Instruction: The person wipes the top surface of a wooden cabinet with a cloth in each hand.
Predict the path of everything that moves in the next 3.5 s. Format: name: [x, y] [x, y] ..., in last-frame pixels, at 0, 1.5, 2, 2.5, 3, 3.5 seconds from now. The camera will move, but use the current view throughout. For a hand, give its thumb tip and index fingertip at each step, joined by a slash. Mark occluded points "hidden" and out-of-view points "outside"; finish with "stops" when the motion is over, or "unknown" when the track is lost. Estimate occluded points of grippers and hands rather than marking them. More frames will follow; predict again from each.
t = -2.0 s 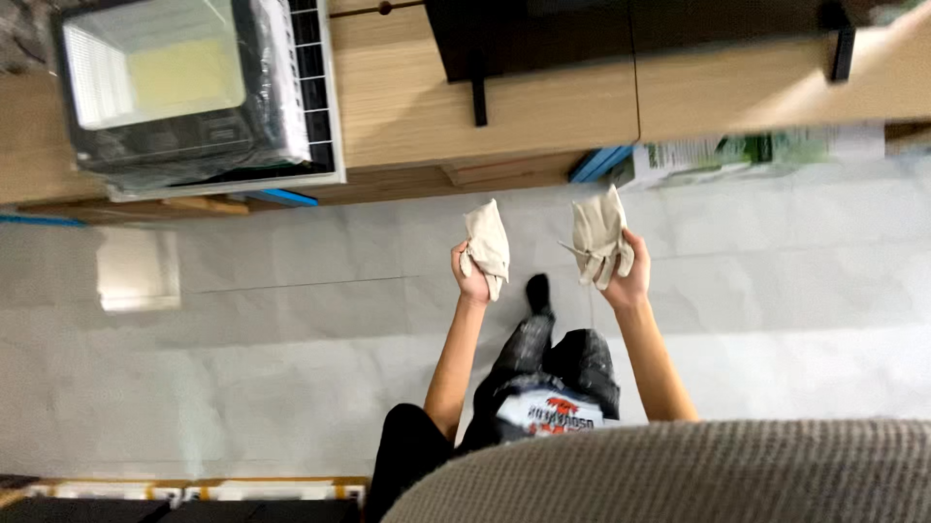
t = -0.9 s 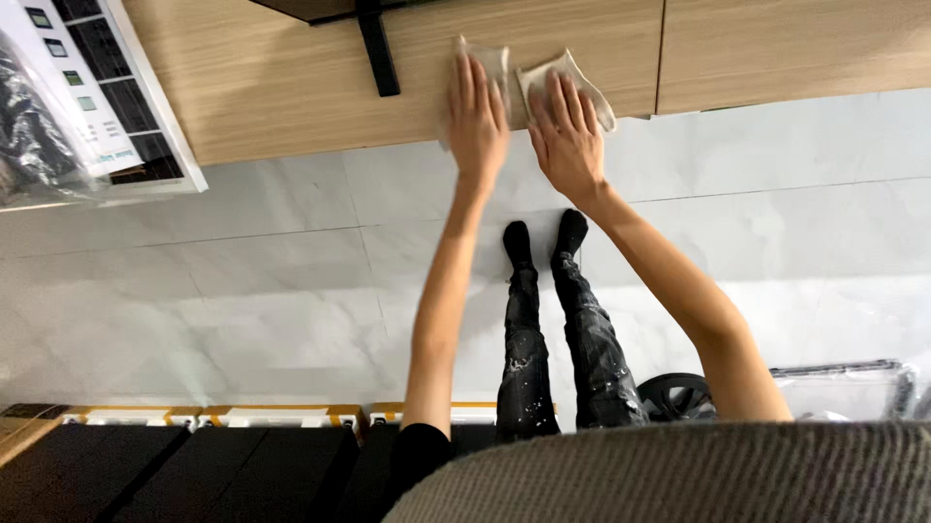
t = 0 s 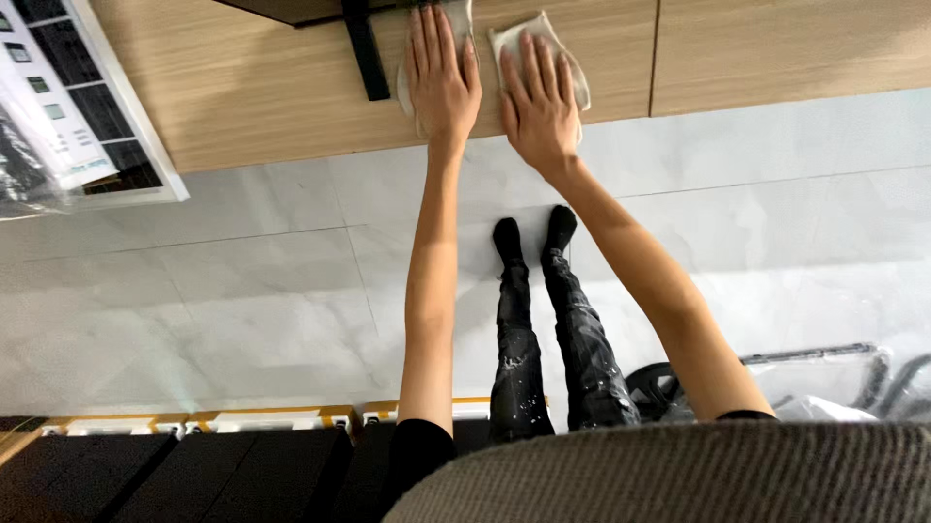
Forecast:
off-white fabric glove: [436, 58] [368, 90] [395, 79] [448, 90] [491, 123] [478, 110]
off-white fabric glove: [540, 70] [559, 50] [562, 61] [552, 61] [586, 75] [604, 85]
left hand: [470, 47]/[442, 11] [395, 87]/[361, 73] [408, 43]/[369, 17] [473, 92]/[455, 60] [514, 124]/[500, 85] [507, 121]/[497, 83]
right hand: [506, 90]/[513, 46] [525, 63]/[533, 18] [524, 70]/[533, 24] [516, 69]/[525, 26] [545, 69]/[565, 40] [558, 83]/[590, 43]

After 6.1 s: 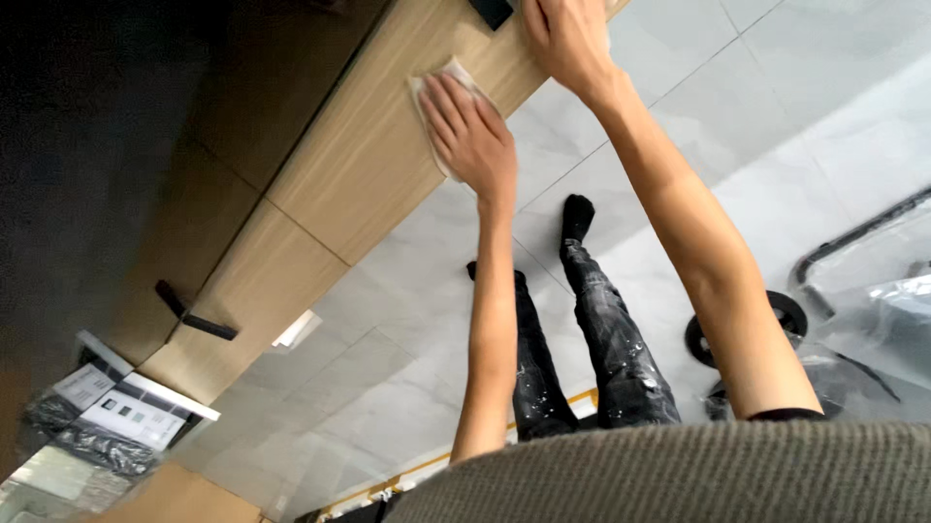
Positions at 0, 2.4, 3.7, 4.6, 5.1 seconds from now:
off-white fabric glove: [452, 113] [428, 76] [430, 102] [433, 92] [446, 98]
off-white fabric glove: hidden outside [485, 10] [530, 13] outside
left hand: [473, 98]/[440, 72] [455, 68]/[424, 33] [448, 81]/[412, 65] [456, 74]/[422, 48] [474, 74]/[442, 49]

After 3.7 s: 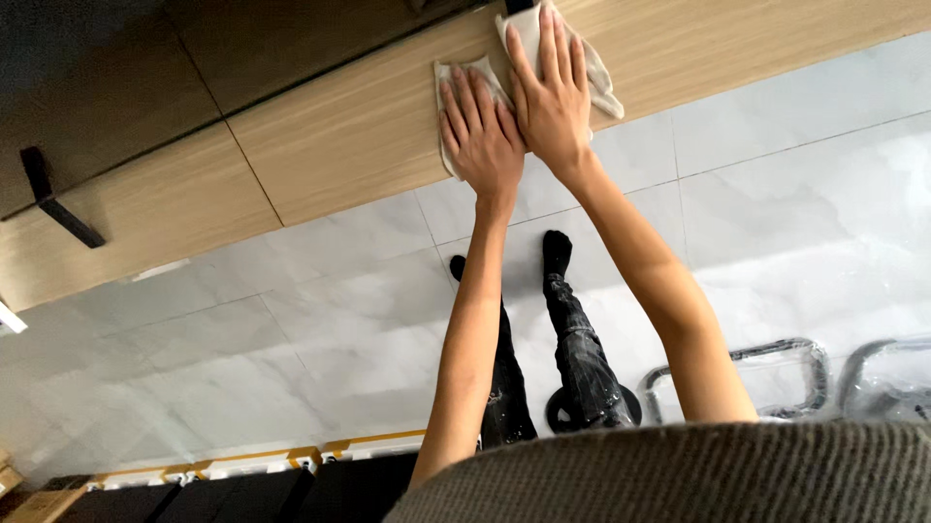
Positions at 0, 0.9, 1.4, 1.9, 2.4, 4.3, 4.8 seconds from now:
off-white fabric glove: [471, 112] [478, 105] [486, 116] [485, 112] [490, 126] [407, 145] [370, 171]
off-white fabric glove: [560, 61] [595, 85] [618, 78] [565, 88] [615, 60] hidden [402, 131]
left hand: [498, 102]/[472, 71] [508, 100]/[489, 62] [521, 109]/[505, 73] [522, 106]/[504, 70] [519, 126]/[500, 93] [442, 149]/[412, 127] [345, 171]/[320, 168]
right hand: [514, 76]/[513, 29] [550, 98]/[557, 51] [556, 72]/[567, 50] [525, 77]/[533, 46] [575, 71]/[583, 26] unknown

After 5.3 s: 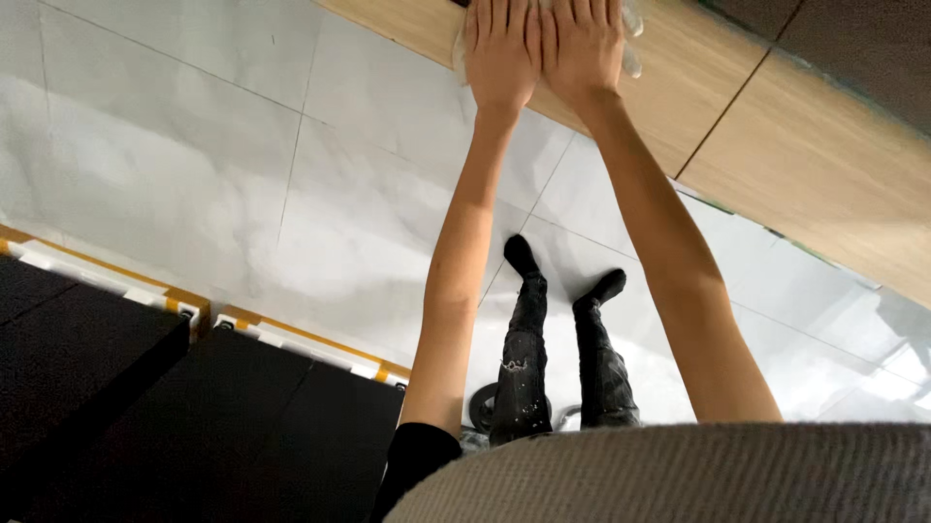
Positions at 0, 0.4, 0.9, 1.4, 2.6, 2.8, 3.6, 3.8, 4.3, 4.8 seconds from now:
off-white fabric glove: [492, 32] [545, 69] [512, 55] hidden [237, 511] outside outside outside outside outside
off-white fabric glove: [596, 29] [639, 102] [618, 11] [617, 48] [386, 330] [290, 440] [254, 473] [242, 462] [255, 462] [255, 456]
left hand: [534, 15]/outside [577, 81]/[555, 41] [541, 72]/[524, 34] [486, 38]/[466, 19] outside/[211, 493] outside outside outside outside outside
right hand: [548, 17]/outside [596, 105]/[617, 61] [565, 10]/outside [569, 53]/[583, 7] [385, 331]/[365, 300] [302, 449]/[274, 409] [252, 451]/[218, 451] [221, 445]/[203, 439] [237, 450]/[226, 453] [245, 445]/[222, 443]

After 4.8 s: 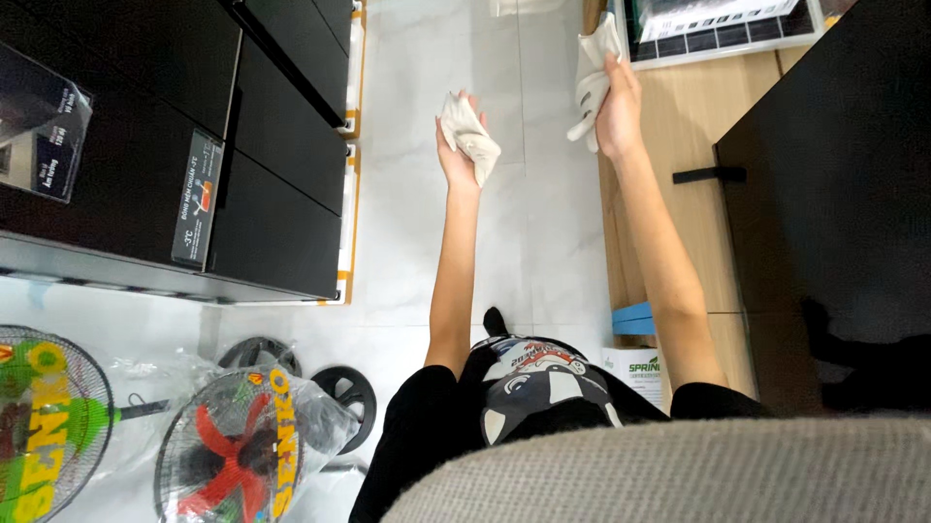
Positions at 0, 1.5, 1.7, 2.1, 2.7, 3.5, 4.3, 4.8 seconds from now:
off-white fabric glove: [468, 135] [878, 130] [846, 86] outside outside outside outside outside
off-white fabric glove: [595, 80] outside outside outside outside outside outside outside
left hand: [439, 118]/[457, 95] [878, 80]/[924, 100] [870, 29]/[900, 47] outside outside outside outside outside
right hand: [612, 61]/[598, 50] outside outside outside outside outside outside outside

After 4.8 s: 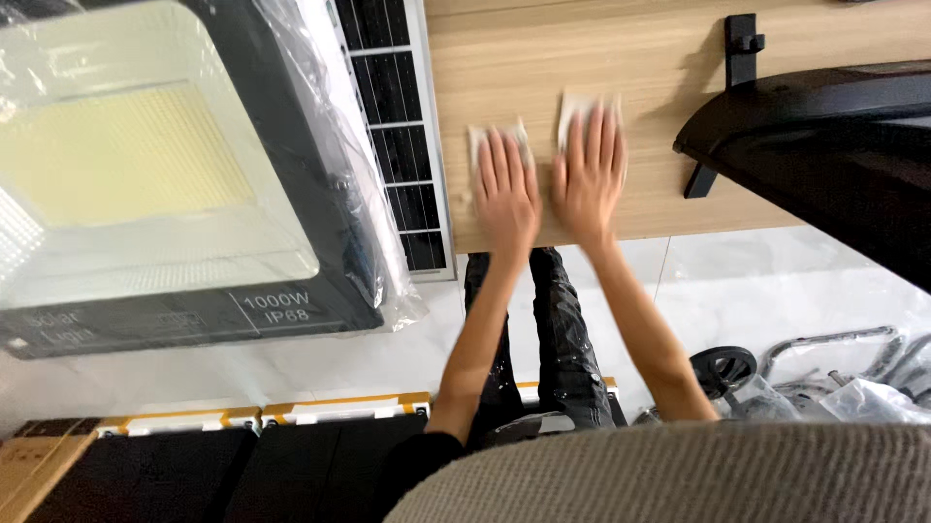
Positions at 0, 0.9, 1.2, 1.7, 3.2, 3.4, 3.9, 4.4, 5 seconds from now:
off-white fabric glove: [500, 163] [506, 70] [525, 200] [497, 119] [590, 116] [560, 80] [546, 51] [516, 36] [519, 42]
off-white fabric glove: [591, 134] [586, 178] [584, 61] [586, 169] [695, 71] [652, 107] [694, 73] [654, 69] [651, 88]
left hand: [530, 168]/[511, 137] [543, 76]/[523, 36] [549, 200]/[534, 172] [534, 125]/[507, 90] [616, 119]/[605, 80] [593, 85]/[579, 44] [578, 44]/[556, 7] outside [552, 41]/[522, 6]
right hand: [559, 155]/[578, 115] [558, 181]/[572, 147] [559, 86]/[572, 43] [561, 181]/[572, 147] [649, 91]/[671, 44] [619, 123]/[637, 79] [654, 94]/[673, 49] [623, 86]/[651, 32] [622, 114]/[638, 68]

